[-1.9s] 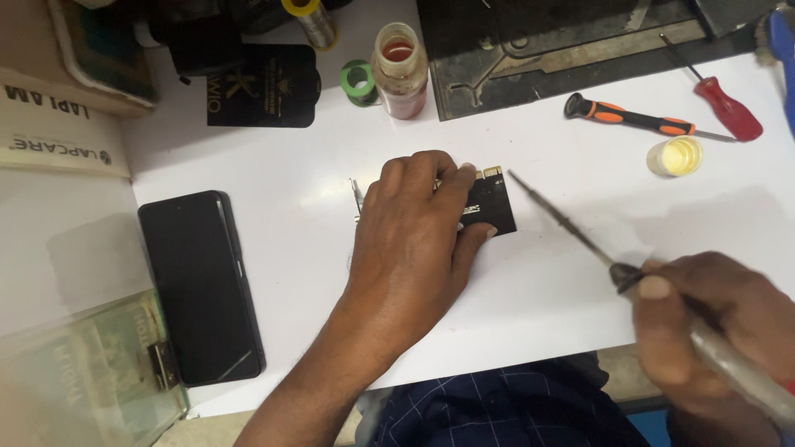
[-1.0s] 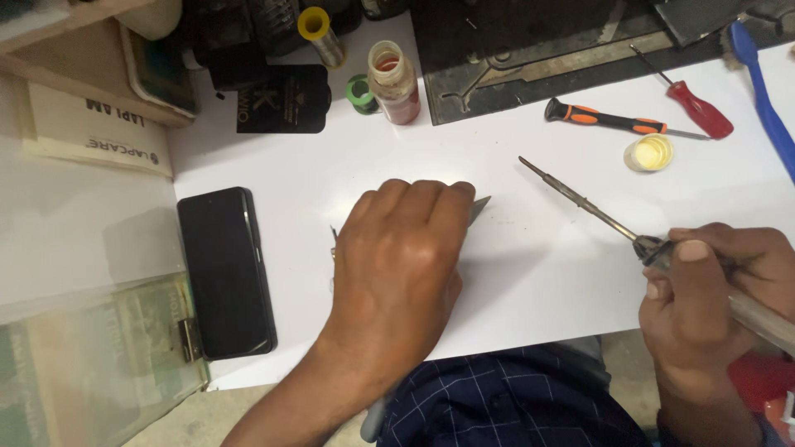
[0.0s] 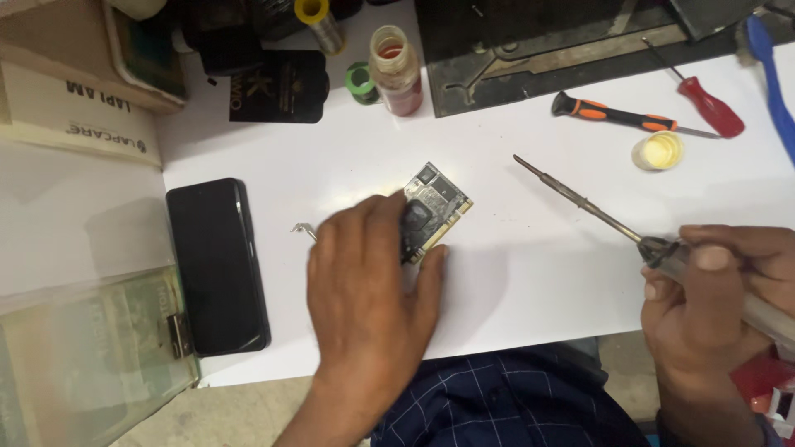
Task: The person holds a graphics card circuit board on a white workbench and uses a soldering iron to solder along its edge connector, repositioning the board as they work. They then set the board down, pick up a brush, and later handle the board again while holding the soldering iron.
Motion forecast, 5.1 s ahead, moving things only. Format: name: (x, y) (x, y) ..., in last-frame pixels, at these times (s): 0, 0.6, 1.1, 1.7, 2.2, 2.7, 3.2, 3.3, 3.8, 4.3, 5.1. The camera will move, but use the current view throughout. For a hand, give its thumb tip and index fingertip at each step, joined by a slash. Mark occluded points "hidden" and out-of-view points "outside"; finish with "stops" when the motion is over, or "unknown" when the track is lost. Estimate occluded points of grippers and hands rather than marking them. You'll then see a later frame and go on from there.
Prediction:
black graphics card circuit board: (425, 215) (430, 211) (449, 200) stops
soldering iron with grey handle: (656, 251) (629, 291) (627, 297) (613, 296) stops
left hand: (433, 255)/(400, 202) (442, 249)/(399, 183) (427, 238)/(418, 190) (428, 239)/(418, 188) (428, 240)/(418, 190) stops
right hand: (693, 249)/(685, 251) (649, 302)/(662, 295) (647, 304)/(664, 309) (630, 297)/(646, 294) (621, 294)/(641, 293) (616, 297)/(631, 292) (617, 297)/(631, 293) (621, 294)/(632, 291) (614, 295)/(629, 287) (614, 292)/(631, 290) (621, 300)/(632, 281)

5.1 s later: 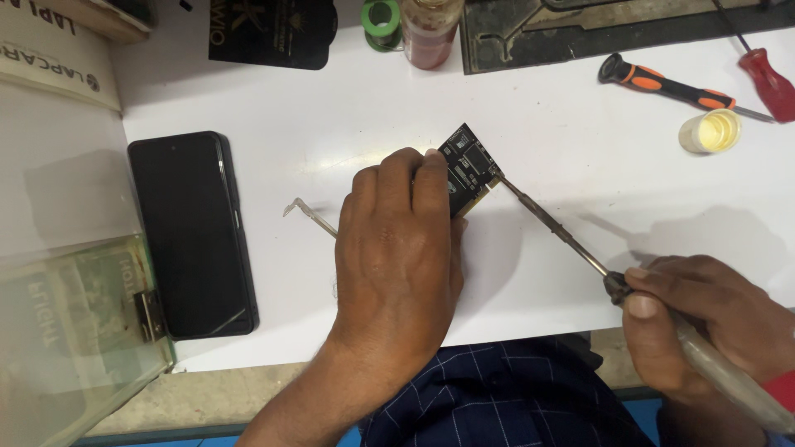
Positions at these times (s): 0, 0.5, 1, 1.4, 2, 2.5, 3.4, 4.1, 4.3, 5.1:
right hand: (631, 287)/(642, 268) (625, 282)/(642, 275) (631, 284)/(643, 277) (627, 282)/(641, 270) (628, 287)/(641, 277) (628, 283)/(643, 277) (629, 278)/(643, 275) (626, 285)/(641, 277) (621, 281)/(638, 275) (614, 287)/(637, 282)

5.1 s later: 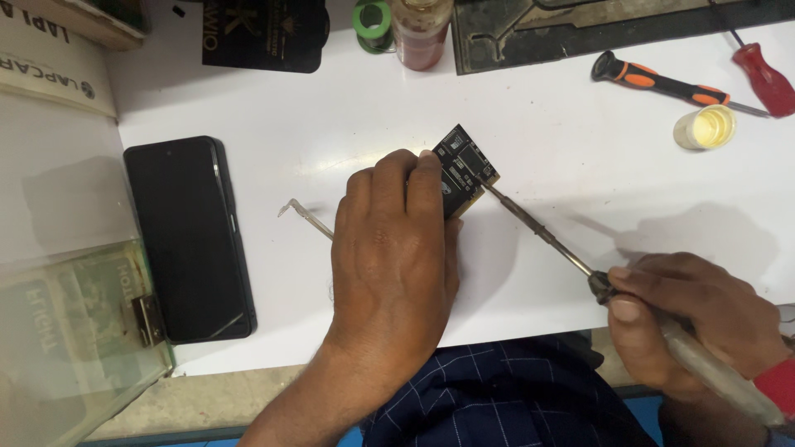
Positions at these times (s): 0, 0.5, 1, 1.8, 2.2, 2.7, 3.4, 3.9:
soldering iron with grey handle: (601, 286) (600, 285) (613, 291) (610, 292) (611, 294) (607, 293) (614, 288) (620, 289)
right hand: (613, 284)/(636, 279) (613, 284)/(634, 278) (633, 282)/(640, 272) (632, 286)/(639, 275) (625, 281)/(639, 282) (624, 289)/(637, 276) (638, 281)/(646, 282) (639, 277)/(653, 273)

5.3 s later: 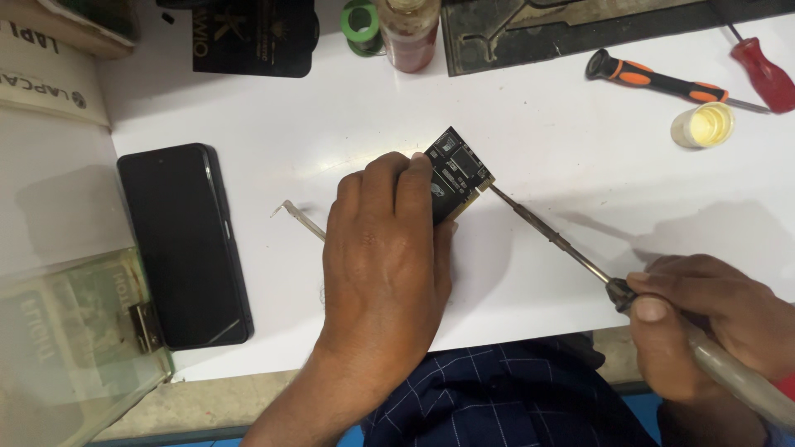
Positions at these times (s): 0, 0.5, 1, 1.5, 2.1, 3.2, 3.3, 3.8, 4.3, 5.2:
soldering iron with grey handle: (620, 294) (614, 290) (610, 291) (612, 298) (608, 298) (620, 293) (619, 293) (620, 292) (617, 297) (602, 301)
right hand: (643, 283)/(650, 271) (636, 281)/(645, 271) (629, 283)/(638, 268) (626, 285)/(637, 272) (624, 292)/(635, 279) (645, 287)/(647, 271) (650, 287)/(652, 272) (638, 281)/(641, 267) (635, 286)/(638, 272) (612, 300)/(630, 288)

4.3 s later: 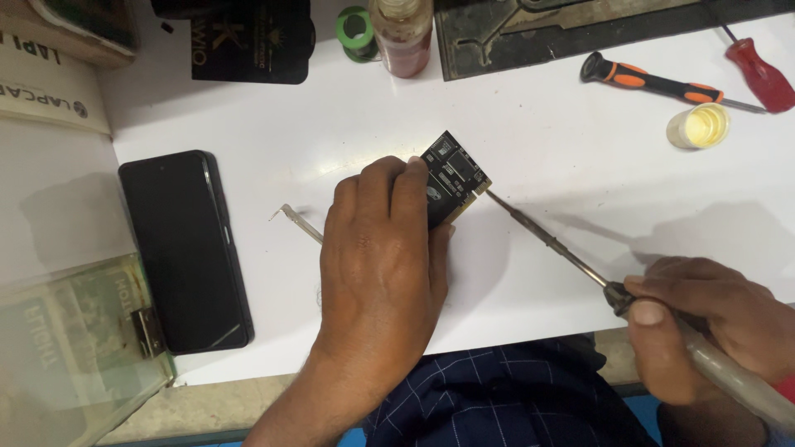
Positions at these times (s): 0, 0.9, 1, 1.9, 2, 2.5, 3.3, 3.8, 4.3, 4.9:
soldering iron with grey handle: (617, 298) (602, 302) (599, 300) (596, 304) (601, 301) (603, 303) (603, 299) stops
right hand: (635, 287)/(639, 272) (612, 301)/(630, 289) (613, 308)/(626, 290) (612, 314)/(635, 295) (614, 311)/(637, 296) (617, 298)/(633, 289) (614, 299)/(626, 283) (622, 292)/(637, 292) (627, 296)/(635, 286) (621, 293)/(637, 289)

